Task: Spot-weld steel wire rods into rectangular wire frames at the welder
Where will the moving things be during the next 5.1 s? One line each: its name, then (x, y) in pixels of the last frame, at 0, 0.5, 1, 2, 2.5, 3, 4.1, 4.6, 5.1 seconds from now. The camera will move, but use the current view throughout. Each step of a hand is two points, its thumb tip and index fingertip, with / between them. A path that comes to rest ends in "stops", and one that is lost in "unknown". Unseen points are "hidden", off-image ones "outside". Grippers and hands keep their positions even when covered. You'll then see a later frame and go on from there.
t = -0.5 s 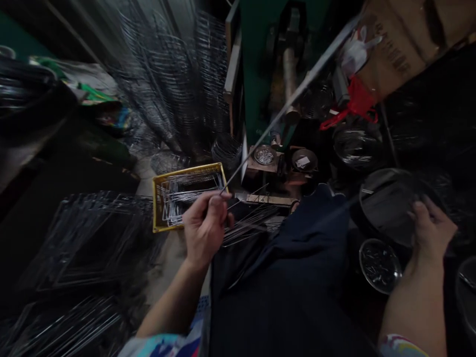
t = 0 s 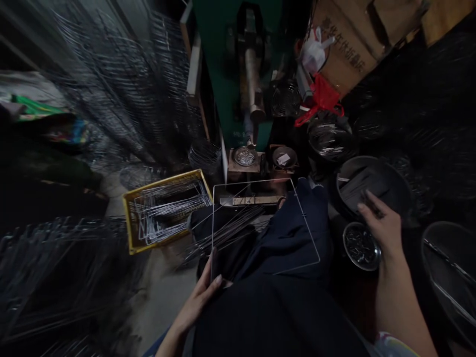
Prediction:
rectangular wire frame: (262, 230) (250, 221) (256, 216) (260, 214) (262, 215) (264, 209) (266, 199) (267, 197) (250, 133)
short straight steel rod: (352, 160) (344, 178) (296, 201) (289, 201) (284, 203) (262, 202) (265, 194) (265, 191) (249, 131)
left hand: (223, 274)/(216, 251) (215, 269)/(200, 250) (223, 261)/(207, 241) (227, 258)/(210, 239) (229, 256)/(213, 237) (228, 251)/(214, 234) (228, 248)/(213, 227) (228, 245)/(214, 225) (221, 167)/(207, 154)
right hand: (359, 205)/(367, 192) (337, 218)/(340, 196) (300, 241)/(295, 216) (293, 238)/(286, 214) (287, 240)/(280, 217) (272, 254)/(262, 229) (280, 247)/(266, 225) (279, 244)/(266, 221) (262, 169)/(261, 148)

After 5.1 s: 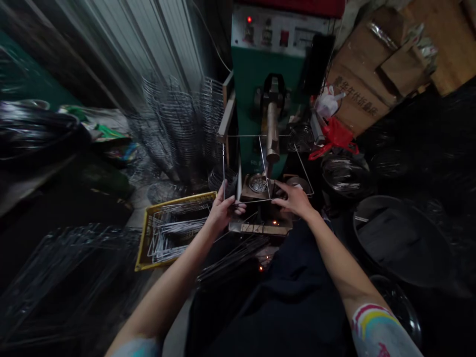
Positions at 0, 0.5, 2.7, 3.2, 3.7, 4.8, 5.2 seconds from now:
rectangular wire frame: (266, 169) (263, 156) hidden hidden hidden (286, 196) (283, 195)
short straight steel rod: (265, 167) (261, 148) hidden hidden hidden hidden hidden
small metal pin: hidden hidden hidden hidden hidden (341, 235) (303, 218)
left hand: (236, 198)/(225, 184) (237, 179)/(225, 168) unknown
right hand: (274, 202)/(274, 182) (273, 181)/(274, 166) (381, 299)/(379, 295) (373, 296)/(372, 290) (386, 299)/(383, 295) (342, 239)/(340, 242) (303, 219)/(302, 222)

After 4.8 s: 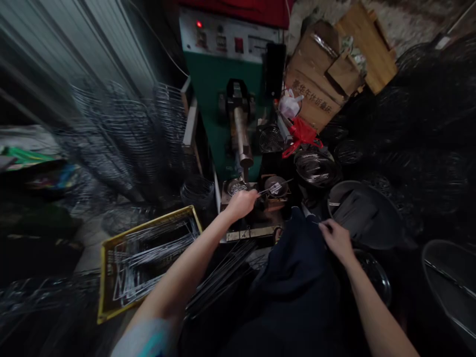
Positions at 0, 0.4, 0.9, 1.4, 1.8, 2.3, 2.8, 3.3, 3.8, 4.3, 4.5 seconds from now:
rectangular wire frame: (264, 198) (261, 199) (246, 201) (238, 201) (236, 198) (238, 197) (242, 197) (242, 190) (239, 191) stops
small metal pin: (318, 224) (284, 216) (253, 199) (243, 203) (241, 200) (243, 200) (245, 199) (245, 192) stops
left hand: (256, 199)/(254, 205) (247, 199)/(245, 208) (225, 220)/(222, 229) (216, 224)/(216, 231) (216, 224)/(217, 230) (218, 226)/(221, 232) (222, 226)/(224, 232) (223, 219)/(225, 224) stops
right hand: (320, 228)/(318, 231) (283, 217)/(283, 221) (256, 197)/(258, 202) (245, 201)/(247, 206) (242, 198)/(245, 203) (244, 198)/(247, 204) (246, 198)/(248, 204) (246, 192)/(248, 197) stops

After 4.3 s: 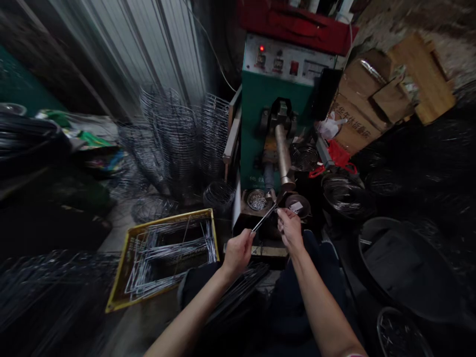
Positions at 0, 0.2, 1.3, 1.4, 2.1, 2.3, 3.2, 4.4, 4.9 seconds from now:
rectangular wire frame: (271, 210) (271, 212) (280, 205) (278, 207) (227, 259) (87, 250) hidden hidden hidden
rectangular wire frame: hidden hidden hidden hidden hidden hidden hidden (177, 205) (25, 334)
left hand: (253, 236)/(252, 243) (252, 235)/(252, 241) (259, 222)/(256, 230) (259, 222)/(256, 230) (195, 278)/(201, 278) (42, 307)/(61, 297) (141, 274)/(134, 271) (131, 259)/(138, 238) unknown
right hand: (278, 210)/(280, 214) (278, 210)/(279, 214) (285, 204)/(285, 209) (286, 203)/(285, 209) (254, 310)/(254, 313) (249, 312)/(248, 315) (242, 302)/(248, 306) (257, 300)/(256, 298) (237, 290)/(234, 266)

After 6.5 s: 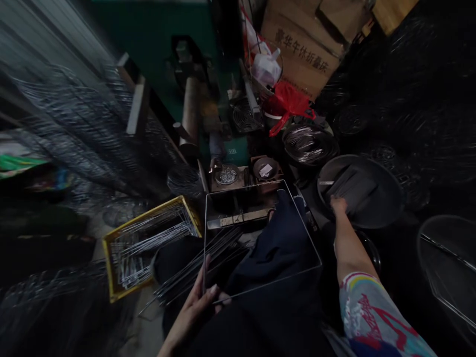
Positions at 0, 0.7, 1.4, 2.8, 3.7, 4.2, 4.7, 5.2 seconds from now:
rectangular wire frame: (257, 238) (248, 237) (251, 238) (225, 237) (220, 233) (221, 230) (220, 229) (208, 230)
short straight steel rod: hidden (272, 213) (230, 223) (224, 232) (221, 228) (218, 224) (217, 225) (206, 224)
left hand: (218, 286)/(208, 263) (210, 289)/(202, 261) (210, 292)/(204, 263) (175, 312)/(168, 276) (175, 306)/(168, 272) (177, 304)/(176, 269) (176, 290)/(172, 259) (157, 285)/(169, 257)

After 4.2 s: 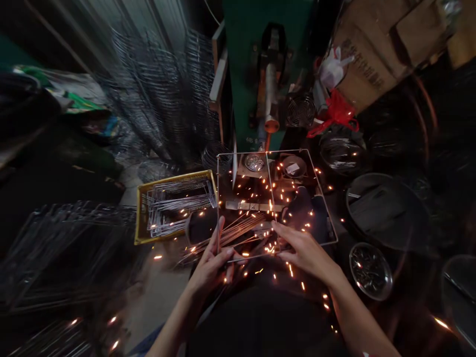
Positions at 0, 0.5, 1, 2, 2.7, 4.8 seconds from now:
rectangular wire frame: (272, 202) (271, 201) (265, 197) (253, 128) (254, 125) hidden
short straight steel rod: (271, 196) (270, 197) (266, 192) (252, 118) (252, 117) hidden
left hand: (232, 249)/(224, 224) (232, 238)/(220, 216) (223, 228)/(224, 211) (230, 145)/(227, 143) (228, 143)/(226, 141) unknown
right hand: (281, 254)/(272, 224) (274, 254)/(265, 221) (274, 249)/(264, 213) (258, 140)/(264, 145) unknown

